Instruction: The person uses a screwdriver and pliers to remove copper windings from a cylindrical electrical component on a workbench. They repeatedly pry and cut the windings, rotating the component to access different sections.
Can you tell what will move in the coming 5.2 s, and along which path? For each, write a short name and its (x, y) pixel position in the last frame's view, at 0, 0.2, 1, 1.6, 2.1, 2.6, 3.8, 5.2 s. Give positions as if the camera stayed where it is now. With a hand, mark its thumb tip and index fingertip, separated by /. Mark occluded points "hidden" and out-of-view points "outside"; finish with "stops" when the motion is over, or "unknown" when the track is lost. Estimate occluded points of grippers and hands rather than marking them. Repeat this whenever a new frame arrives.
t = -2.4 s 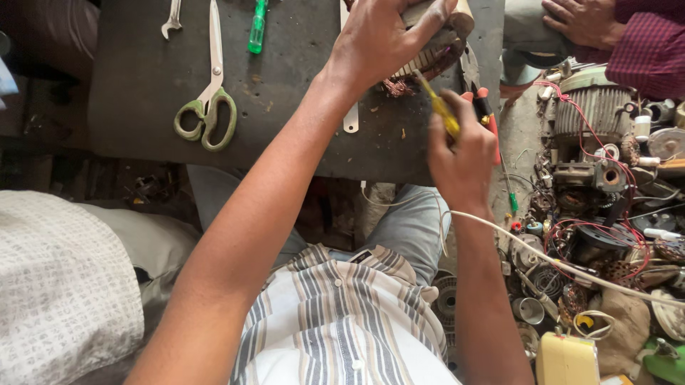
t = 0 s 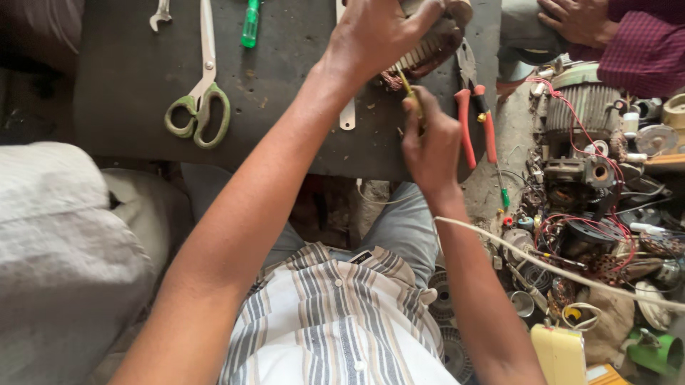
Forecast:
small yellow screwdriver: (412, 98) (414, 83) (421, 94) (424, 92) (422, 93) hidden (431, 90) (398, 83)
right hand: (409, 96)/(413, 83) (411, 76)/(414, 69) (415, 84)/(413, 78) (417, 81)/(416, 72) (414, 81)/(415, 75) (415, 68)/(415, 62) (421, 81)/(420, 68) (396, 95)/(399, 74)

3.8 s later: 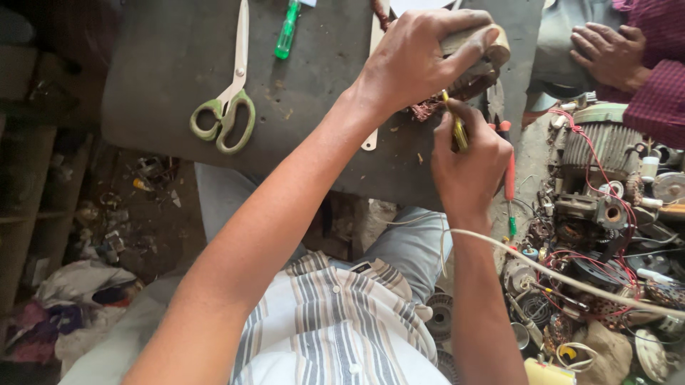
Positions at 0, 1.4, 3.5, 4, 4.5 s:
small yellow screwdriver: (456, 123) (424, 112) (422, 124) (434, 120) (423, 110)
right hand: (447, 113)/(448, 101) (420, 123)/(425, 103) (411, 120)/(419, 114) (428, 113)/(428, 108) (412, 114)/(418, 105)

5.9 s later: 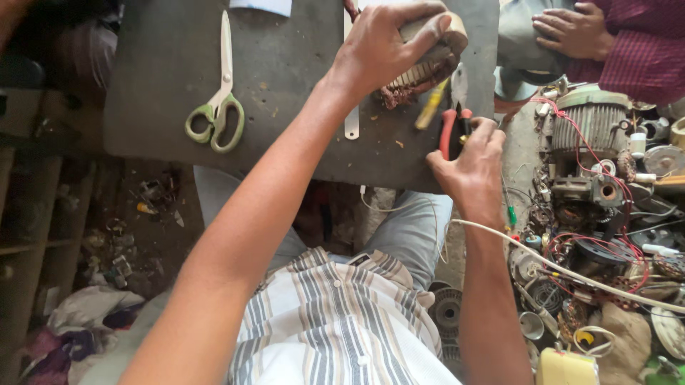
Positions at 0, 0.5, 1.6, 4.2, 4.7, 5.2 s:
small yellow screwdriver: (431, 105) (431, 105) (431, 105) (431, 105) (431, 105) (440, 126)
red-handled pliers: (457, 115) (447, 133) (430, 113) (476, 127) (471, 90) (471, 90)
right hand: (437, 151)/(477, 121) (464, 173)/(455, 150) (447, 157)/(452, 141) (484, 169)/(486, 151) (423, 120)/(451, 101) (448, 136)/(446, 126)

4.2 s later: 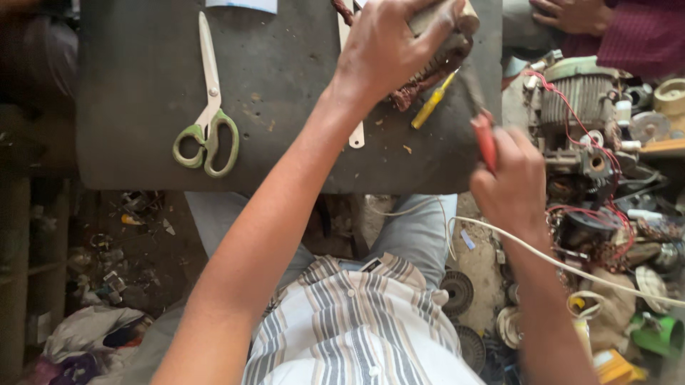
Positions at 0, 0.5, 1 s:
small yellow screwdriver: (432, 103) (432, 103) (445, 123)
red-handled pliers: (481, 121) (478, 85) (478, 85)
left hand: (450, 15)/outside (444, 16)/outside (429, 25)/(429, 11)
right hand: (486, 160)/(488, 141) (422, 113)/(450, 91) (450, 130)/(447, 119)

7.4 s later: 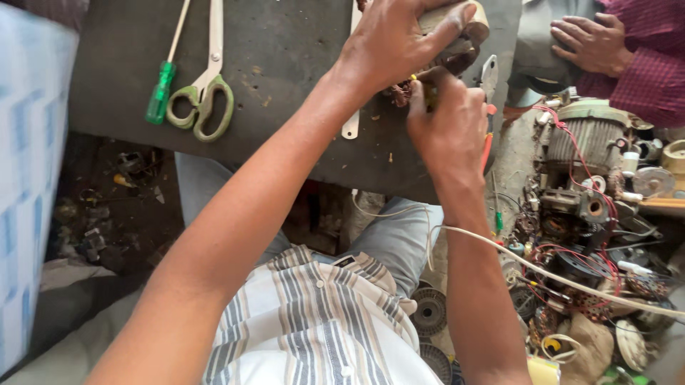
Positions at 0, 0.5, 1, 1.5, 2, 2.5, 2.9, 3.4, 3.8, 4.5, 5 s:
small yellow screwdriver: (422, 90) (424, 92) (413, 89) (450, 95) (425, 102) stops
red-handled pliers: (488, 107) (488, 107) (488, 107) (488, 107) (493, 135) (445, 108) (441, 107) (435, 119) (443, 133) (444, 109) (447, 105)
left hand: (464, 18)/outside (462, 24)/(457, 9) (441, 20)/(418, 15) (463, 21)/(458, 3) (467, 17)/(462, 2) (473, 9)/outside (469, 6)/outside (485, 27)/(480, 5) (479, 21)/outside (480, 17)/outside (478, 14)/outside
right hand: (415, 81)/(421, 75) (414, 82)/(416, 80) (404, 98)/(410, 79) (447, 118)/(480, 86) (478, 172)/(487, 162) (453, 169)/(455, 123) (457, 173)/(460, 138) (445, 169)/(448, 141) (447, 166)/(440, 142) (465, 166)/(460, 116) (457, 162)/(465, 132)

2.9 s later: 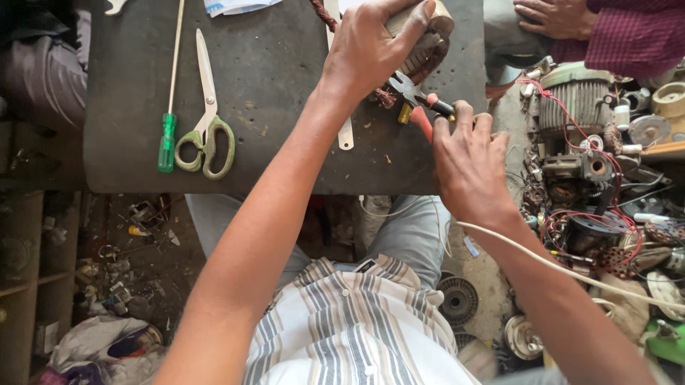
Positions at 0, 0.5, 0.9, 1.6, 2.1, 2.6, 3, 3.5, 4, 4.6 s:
cylindrical motor stator with copper windings: (422, 41) (429, 47) (425, 45) (429, 39) (426, 37) (432, 40) (414, 45) (418, 48) (393, 55) (386, 63)
red-handled pliers: (421, 104) (417, 116) (428, 127) (424, 105) (426, 100) (424, 106) (456, 109) (477, 116) (463, 117) (449, 107)
left hand: (428, 7)/outside (446, 23)/(438, 3) (440, 17)/outside (440, 14)/outside (437, 12)/outside (454, 12)/outside outside (427, 18)/outside (388, 31)/(392, 14) (396, 40)/(389, 16)
right hand: (450, 161)/(446, 128) (438, 160)/(436, 132) (440, 156)/(428, 135) (457, 153)/(442, 108) (448, 151)/(450, 121) (447, 146)/(443, 127) (448, 144)/(443, 143) (474, 167)/(462, 150) (464, 151)/(468, 131) (380, 126)/(402, 95)

